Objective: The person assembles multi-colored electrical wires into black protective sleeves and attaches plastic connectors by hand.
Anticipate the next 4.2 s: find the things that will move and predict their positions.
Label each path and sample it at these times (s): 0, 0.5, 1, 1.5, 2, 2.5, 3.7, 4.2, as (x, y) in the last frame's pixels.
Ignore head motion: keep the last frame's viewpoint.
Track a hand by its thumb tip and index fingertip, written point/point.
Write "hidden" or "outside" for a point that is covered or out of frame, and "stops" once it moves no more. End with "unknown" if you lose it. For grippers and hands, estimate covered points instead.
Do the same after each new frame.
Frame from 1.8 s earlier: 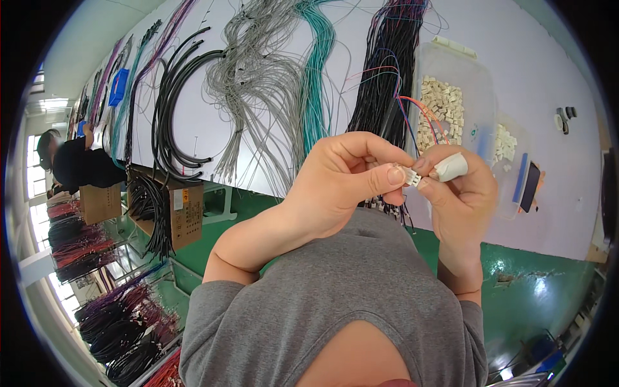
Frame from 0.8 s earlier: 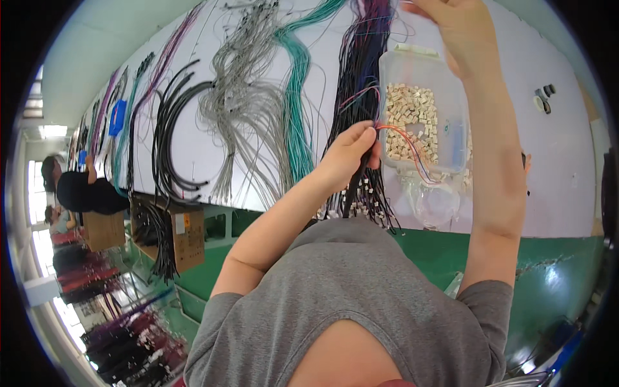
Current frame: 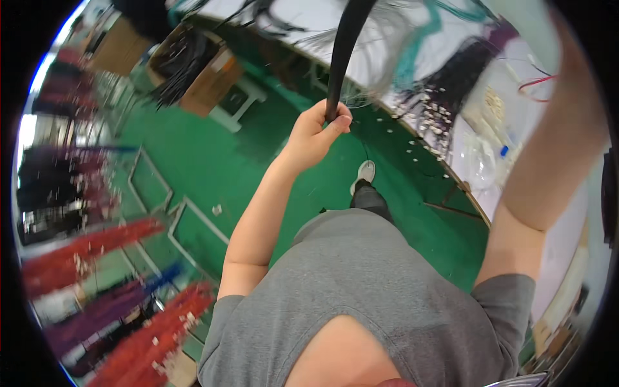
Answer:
black-sleeved wire harness: (340, 63) (179, 270) hidden hidden hidden hidden hidden hidden
bunch of orange, red and blue wires: hidden hidden hidden hidden hidden (168, 329) (193, 377) outside
left hand: (346, 120)/(347, 119) (204, 316)/(211, 308) unknown

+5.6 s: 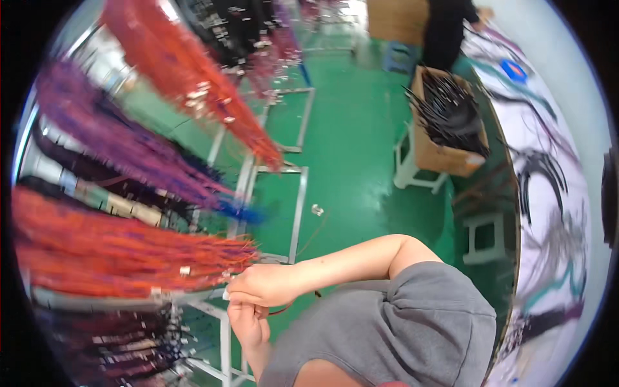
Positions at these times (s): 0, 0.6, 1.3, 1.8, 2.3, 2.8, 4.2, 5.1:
bunch of orange, red and blue wires: (276, 312) (377, 228) (444, 106) (465, 101) (458, 114) (453, 120) (449, 117) (445, 110)
black protective sleeve: hidden hidden (452, 112) (470, 99) (463, 108) (457, 112) (453, 110) (450, 106)
left hand: (243, 291)/(245, 287) (360, 201)/(367, 207) (445, 106)/(445, 109) (465, 104)/(463, 104) (457, 121)/(455, 116) (449, 131)/(446, 123) (450, 117)/(449, 124) (447, 110)/(444, 113)
right hand: (234, 301)/(243, 301) (433, 135)/(429, 138) (453, 110)/(447, 109) (477, 104)/(469, 95) (470, 109)/(464, 105) (464, 112)/(457, 107) (460, 110)/(455, 105) (455, 106)/(450, 96)

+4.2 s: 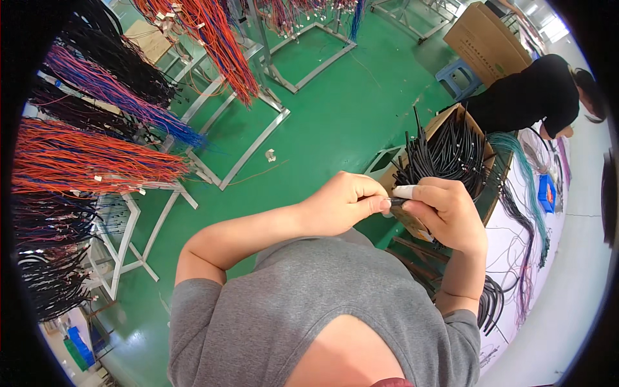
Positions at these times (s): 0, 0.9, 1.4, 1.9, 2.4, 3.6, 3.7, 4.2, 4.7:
bunch of orange, red and blue wires: (389, 201) (392, 189) (392, 202) (380, 206) (373, 199) (372, 163) (384, 172) (383, 180) (374, 173)
black protective sleeve: (399, 201) (404, 190) (444, 201) (438, 207) (456, 179) (468, 161) (473, 163) (460, 170) (463, 168)
left hand: (388, 205)/(381, 209) (391, 195)/(389, 191) (394, 207)/(388, 213) (393, 176)/(397, 199) (376, 200)/(373, 209) (351, 172)/(354, 165) (363, 178)/(364, 174) (377, 182)/(376, 184) (357, 178)/(356, 183)
right hand: (410, 210)/(409, 198) (413, 194)/(417, 179) (436, 202)/(422, 194) (405, 206)/(400, 199) (441, 181)/(421, 182) (451, 157)/(434, 155) (462, 161)/(443, 161) (436, 166)/(417, 166) (447, 164)/(430, 158)

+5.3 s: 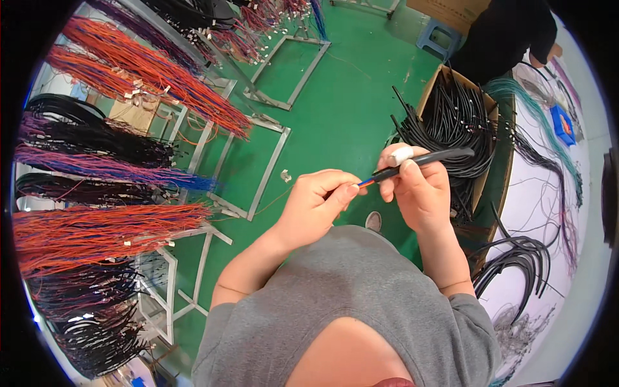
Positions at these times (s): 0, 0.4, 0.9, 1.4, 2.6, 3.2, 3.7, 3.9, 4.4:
bunch of orange, red and blue wires: (365, 183) (360, 185) (349, 179) (331, 186) (361, 189) (299, 214) (285, 224) (276, 202) (288, 218)
black protective sleeve: (430, 157) (428, 167) (433, 156) (418, 170) (430, 166) (381, 171) (366, 156) (361, 149) (361, 144)
left hand: (355, 188)/(358, 191) (355, 190)/(355, 198) (336, 183)/(337, 199) (324, 182)/(324, 194) (351, 189)/(347, 199) (295, 215)/(295, 224) (275, 211)/(279, 221) (271, 207)/(277, 216) (278, 203)/(283, 215)
right hand: (406, 165)/(391, 161) (393, 169)/(379, 168) (386, 162)/(370, 165) (366, 180)/(355, 175) (468, 151)/(461, 153) (328, 184)/(321, 190) (304, 178)/(298, 183) (301, 175)/(296, 178) (304, 173)/(298, 176)

